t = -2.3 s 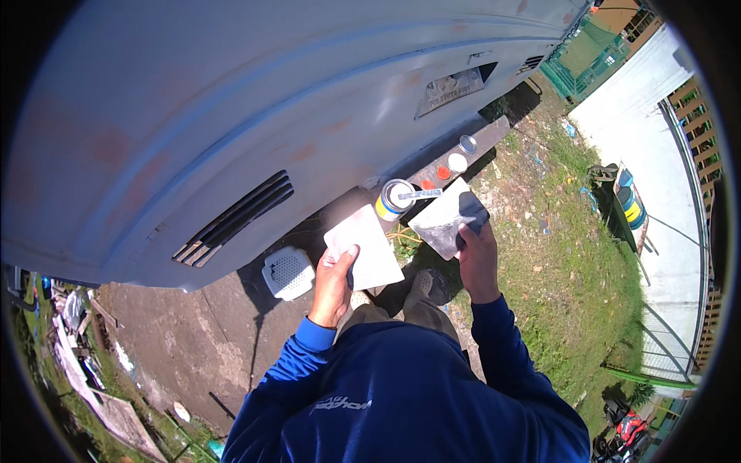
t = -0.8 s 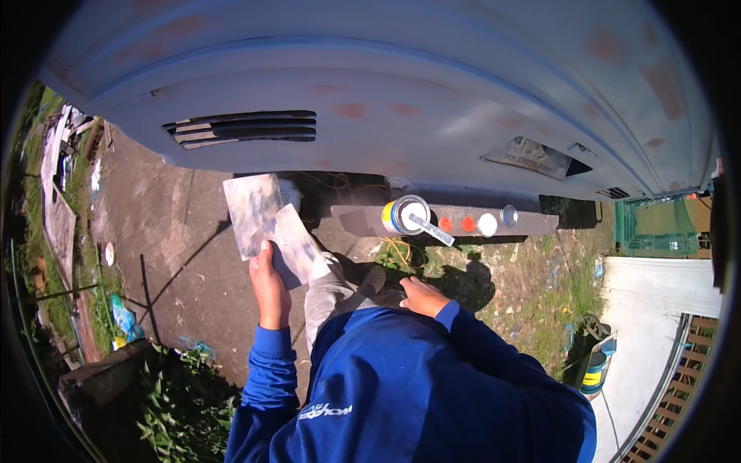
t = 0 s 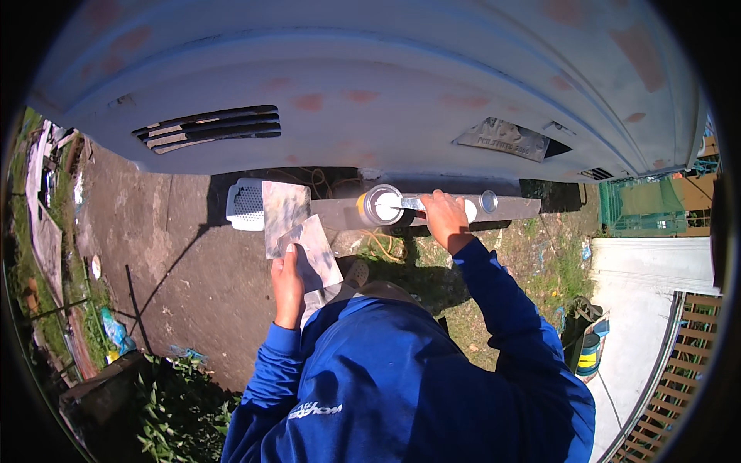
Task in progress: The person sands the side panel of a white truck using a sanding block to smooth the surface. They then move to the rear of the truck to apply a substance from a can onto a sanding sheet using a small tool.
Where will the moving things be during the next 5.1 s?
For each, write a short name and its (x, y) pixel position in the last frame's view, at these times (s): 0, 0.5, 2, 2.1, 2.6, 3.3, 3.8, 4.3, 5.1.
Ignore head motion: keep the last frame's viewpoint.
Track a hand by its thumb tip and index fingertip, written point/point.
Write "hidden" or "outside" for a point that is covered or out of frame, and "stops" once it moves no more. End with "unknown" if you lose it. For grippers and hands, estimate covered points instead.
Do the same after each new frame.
pale pinkish metal spreader sheet: (311, 255) (322, 251) (358, 225) (355, 226) (353, 230) (327, 239) (326, 255) (382, 272) (358, 249)
gray and white metal spreader sheet: (285, 215) (299, 209) (325, 187) (321, 187) (319, 197) (294, 200) (300, 202) (395, 207) (556, 266)
narrow metal putty spatula: (406, 204) (391, 212) (407, 240) (402, 237) (394, 251) (404, 208) (397, 217) (399, 218) (402, 220)
left hand: (289, 246)/(296, 260) (298, 242)/(306, 252) (333, 221)/(349, 208) (330, 223)/(342, 207) (323, 224)/(339, 212) (302, 235)/(315, 225) (299, 248)/(309, 261) (368, 248)/(380, 245) (337, 246)/(346, 230)
right hand: (431, 209)/(427, 204) (403, 213)/(398, 207) (440, 246)/(434, 228) (439, 243)/(431, 226) (437, 264)/(419, 251) (441, 221)/(438, 212) (408, 225)/(407, 208) (430, 199)/(412, 191) (547, 261)/(538, 227)

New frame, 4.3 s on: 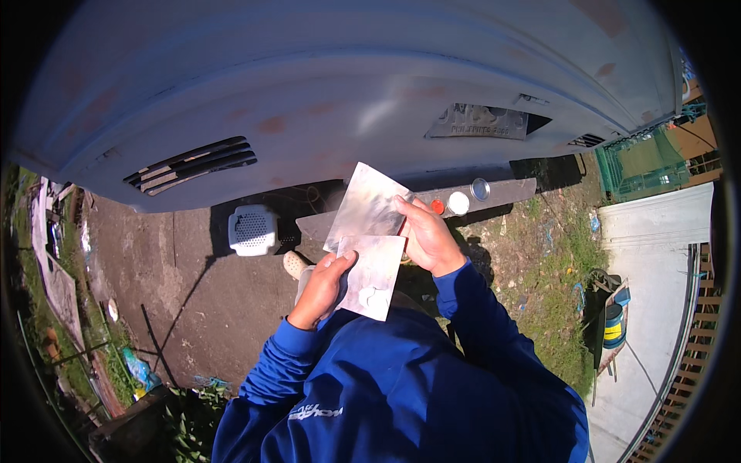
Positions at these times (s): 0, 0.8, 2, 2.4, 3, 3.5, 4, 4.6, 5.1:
pale pinkish metal spreader sheet: (368, 275) (341, 257) (275, 398) (276, 399) (291, 402) (288, 400) (280, 399) (298, 377) (304, 379)
gray and white metal spreader sheet: (368, 211) (543, 241) (298, 368) (297, 363) (279, 373) (280, 369) (300, 345) (293, 350) (290, 357)
left hand: (350, 254)/(363, 250) (319, 257)/(327, 241) (253, 399)/(266, 385) (255, 398)/(267, 383) (262, 393)/(281, 382) (278, 398)/(284, 392) (263, 396)/(277, 395) (246, 389)/(266, 398) (280, 378)/(295, 374)
right hand: (400, 197)/(382, 193) (531, 238)/(517, 205) (309, 375)/(304, 352) (307, 372)/(302, 349) (289, 381)/(285, 359) (291, 379)/(284, 354) (314, 359)/(309, 321) (303, 359)/(303, 356) (305, 369)/(309, 367)

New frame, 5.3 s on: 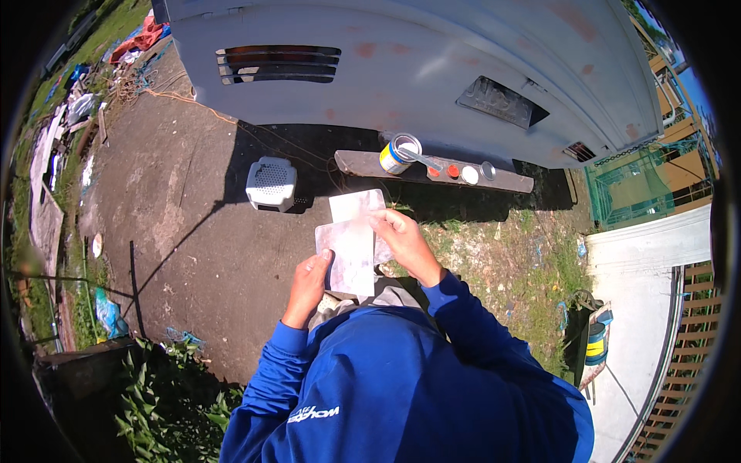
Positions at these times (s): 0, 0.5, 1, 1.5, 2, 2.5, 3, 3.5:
pale pinkish metal spreader sheet: (346, 257) (354, 218) (387, 182) (384, 169) (389, 159) (377, 166) (373, 174) (374, 173)
gray and white metal spreader sheet: (362, 218) (497, 219) (483, 211) (473, 244) (478, 244) (468, 182) (466, 176) (462, 177)
left hand: (327, 251)/(336, 268) (330, 213)/(339, 204) (368, 172)/(372, 167) (367, 159)/(369, 156) (373, 149)/(374, 147) (364, 159)/(361, 159) (361, 170)/(358, 172) (364, 171)/(358, 169)
right hand: (374, 225)/(370, 222) (498, 232)/(496, 223) (489, 211)/(486, 207) (478, 241)/(471, 240) (482, 246)/(486, 244) (475, 180)/(475, 175) (473, 173)/(471, 167) (469, 174)/(468, 168)

